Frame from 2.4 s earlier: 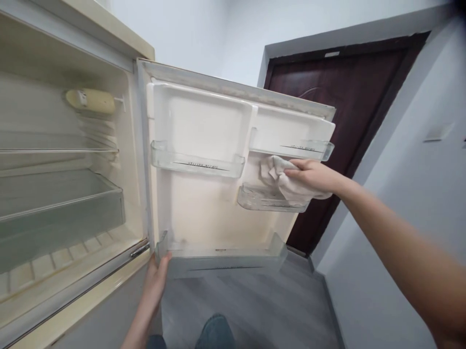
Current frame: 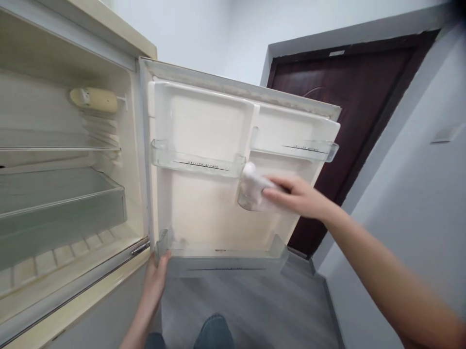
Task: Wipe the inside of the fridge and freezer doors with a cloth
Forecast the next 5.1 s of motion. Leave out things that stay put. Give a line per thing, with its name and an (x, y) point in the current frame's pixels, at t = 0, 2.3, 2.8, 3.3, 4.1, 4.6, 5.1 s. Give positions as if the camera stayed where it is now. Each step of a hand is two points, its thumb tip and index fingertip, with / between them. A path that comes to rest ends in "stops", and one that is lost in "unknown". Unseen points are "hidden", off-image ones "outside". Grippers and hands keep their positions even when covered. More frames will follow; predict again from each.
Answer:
white cloth: (254, 187) (252, 221) (205, 192) (194, 182) (186, 195) (203, 208) (225, 224)
right hand: (260, 190)/(251, 184) (240, 228)/(237, 213) (199, 207)/(200, 188) (185, 192)/(187, 174) (182, 212)/(173, 195) (209, 223)/(197, 213) (231, 230)/(219, 225)

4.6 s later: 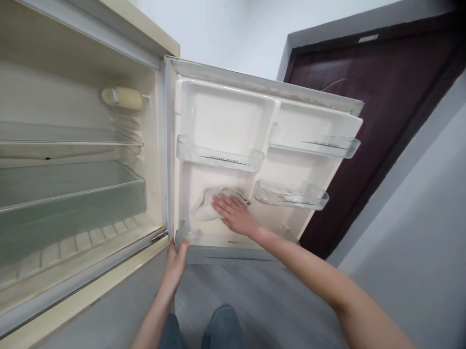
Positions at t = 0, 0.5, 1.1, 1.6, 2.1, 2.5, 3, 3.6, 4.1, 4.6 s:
white cloth: (218, 203) (238, 220) (276, 209) (273, 214) (257, 219) (257, 220) (275, 224) (244, 235) (194, 233) (187, 239)
right hand: (223, 217)/(212, 207) (245, 226)/(232, 221) (287, 213)/(281, 204) (285, 221)/(277, 213) (273, 219)/(258, 215) (268, 223)/(254, 222) (279, 232)/(275, 233) (255, 238)/(249, 242) (194, 230)/(191, 228) (181, 246)/(182, 240)

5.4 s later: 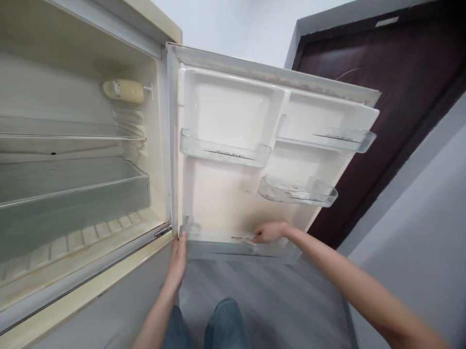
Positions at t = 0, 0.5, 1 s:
white cloth: (255, 243) (205, 245) hidden
right hand: (252, 238)/(257, 243) (207, 241)/(206, 241) unknown

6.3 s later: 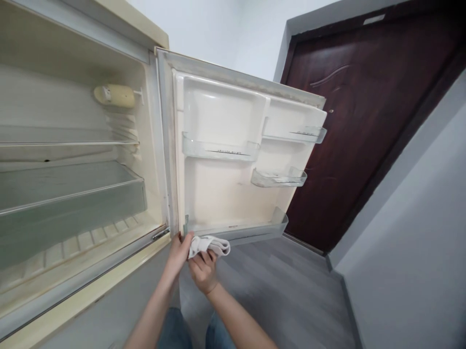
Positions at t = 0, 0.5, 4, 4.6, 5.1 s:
white cloth: (208, 246) (208, 249) hidden (286, 245) (249, 249)

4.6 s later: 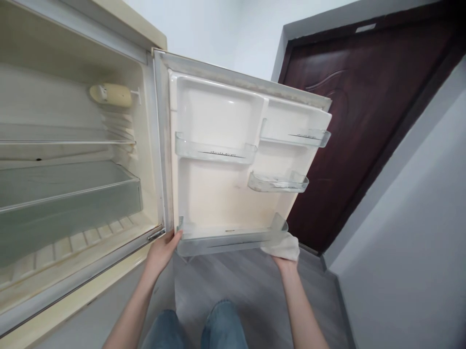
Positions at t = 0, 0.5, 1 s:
white cloth: (281, 245) (245, 250) (191, 258)
right hand: (286, 239)/(283, 228) (252, 238)/(247, 230) (194, 244)/(190, 247)

